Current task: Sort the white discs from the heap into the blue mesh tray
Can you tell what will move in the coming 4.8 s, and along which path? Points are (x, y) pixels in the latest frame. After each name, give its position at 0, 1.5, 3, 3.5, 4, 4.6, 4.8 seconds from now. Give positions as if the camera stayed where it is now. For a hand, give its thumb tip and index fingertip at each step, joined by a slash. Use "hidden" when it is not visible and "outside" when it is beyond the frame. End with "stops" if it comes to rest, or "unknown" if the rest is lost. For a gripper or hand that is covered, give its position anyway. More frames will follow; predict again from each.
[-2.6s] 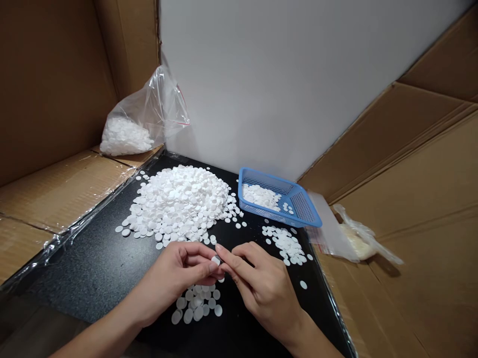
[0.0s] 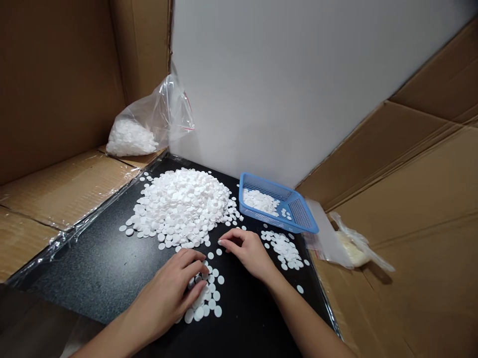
left hand: (201, 279)/(209, 282) (198, 278)/(212, 274) (157, 315)/(176, 269) (83, 335)/(98, 263) (195, 251)/(205, 247) (192, 247)/(195, 250) (192, 247)/(192, 250)
right hand: (220, 241)/(218, 244) (227, 273)/(212, 278) unknown

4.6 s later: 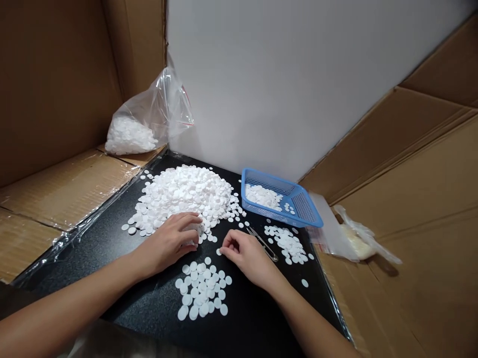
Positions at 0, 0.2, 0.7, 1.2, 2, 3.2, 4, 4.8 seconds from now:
white plastic disc: (214, 239) (215, 239) (223, 245) (222, 246) hidden hidden hidden hidden
left hand: (195, 244)/(198, 248) (195, 244)/(195, 247) (196, 249)/(197, 252) (182, 221)/(187, 226) (187, 250)/(187, 250) (189, 251)/(192, 258) (185, 241)/(186, 249) (182, 268)/(191, 275)
right hand: (223, 246)/(224, 252) (216, 239)/(213, 240) (228, 243)/(232, 249) (225, 244)/(212, 240) (210, 247)/(207, 253) (214, 234)/(212, 239) (205, 249)/(201, 256) (205, 246)/(204, 245)

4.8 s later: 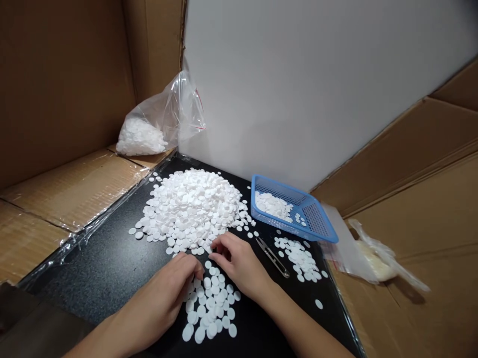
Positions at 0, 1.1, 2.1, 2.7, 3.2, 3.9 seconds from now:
left hand: (190, 278)/(198, 287) (193, 272)/(200, 280) (184, 260)/(193, 266) (186, 264)/(201, 271) (193, 262)/(210, 264) (188, 257)/(205, 252)
right hand: (213, 254)/(212, 254) (219, 265)/(220, 265) (205, 258)/(201, 261) (225, 253)/(230, 259) (228, 242)/(227, 248) (224, 251)/(212, 254)

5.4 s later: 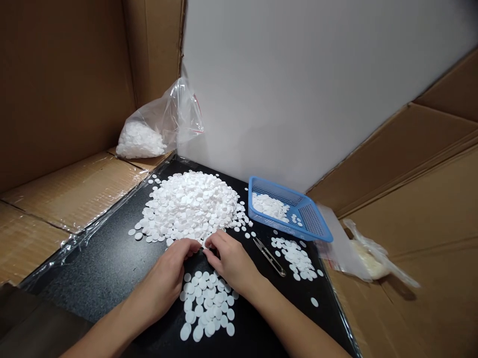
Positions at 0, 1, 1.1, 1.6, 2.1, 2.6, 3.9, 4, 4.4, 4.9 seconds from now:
white plastic disc: hidden (208, 252) (208, 253) (215, 263) hidden hidden hidden hidden hidden hidden
left hand: (181, 263)/(201, 254) (197, 260)/(209, 256) (198, 257)/(209, 255) (193, 258)/(201, 249) (182, 249)/(196, 240) (184, 254)/(200, 245) (192, 272)/(203, 275) (191, 273)/(203, 276) (187, 264)/(196, 266) (190, 263)/(203, 264)
right hand: (208, 250)/(205, 252) (211, 256)/(211, 258) (212, 255)/(210, 259) (217, 262)/(222, 267) (218, 252)/(217, 260) (216, 256)/(216, 261) (214, 265)/(215, 269) (211, 257)/(211, 262) (208, 256)/(208, 263) (214, 254)/(215, 258)

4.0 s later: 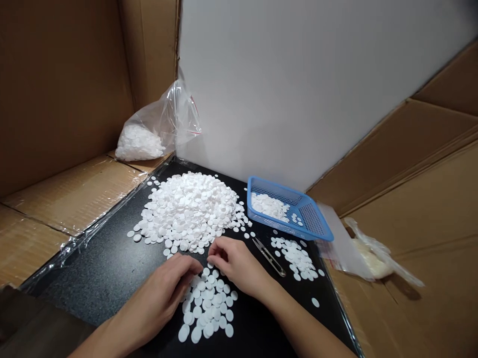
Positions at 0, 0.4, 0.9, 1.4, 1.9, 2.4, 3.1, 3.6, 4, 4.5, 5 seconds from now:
white plastic disc: hidden hidden hidden hidden hidden hidden hidden hidden (211, 247) (209, 256) (209, 254)
left hand: (190, 274)/(201, 277) (186, 265)/(195, 267) (189, 264)/(202, 264) (190, 269)/(203, 270) (179, 254)/(183, 259) (180, 260)/(188, 265) (191, 263)/(195, 267) (180, 264)/(197, 259) (186, 256)/(201, 256) (194, 248)/(195, 257) (184, 255)/(192, 262)
right hand: (210, 258)/(210, 263) (208, 257)/(207, 264) (213, 254)/(214, 258) (215, 254)/(216, 260) (207, 263)/(207, 265) (208, 246)/(201, 248) (222, 250)/(219, 253) (215, 257)/(203, 263) (213, 248)/(212, 254) (212, 253)/(212, 258) (215, 257)/(216, 260)

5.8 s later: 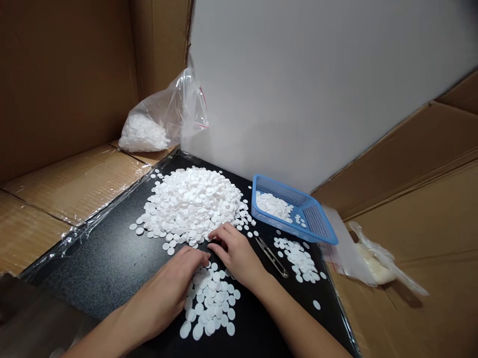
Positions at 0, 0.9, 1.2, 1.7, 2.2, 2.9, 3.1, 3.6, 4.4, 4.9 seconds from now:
left hand: (186, 280)/(210, 270) (192, 265)/(206, 271) (194, 266)/(207, 273) (192, 267)/(213, 253) (194, 261)/(206, 255) (203, 275)/(212, 263) (206, 290)/(218, 275) (198, 262)/(204, 263) (202, 271)/(207, 273) (203, 277)/(208, 273)
right hand: (213, 242)/(208, 241) (227, 258)/(224, 263) (214, 262)/(215, 262) (214, 260)/(214, 259) (224, 251)/(222, 254) (219, 254)/(212, 257) (220, 240)/(218, 240) (216, 249)/(216, 252) (223, 253)/(222, 260) (217, 256)/(218, 263)

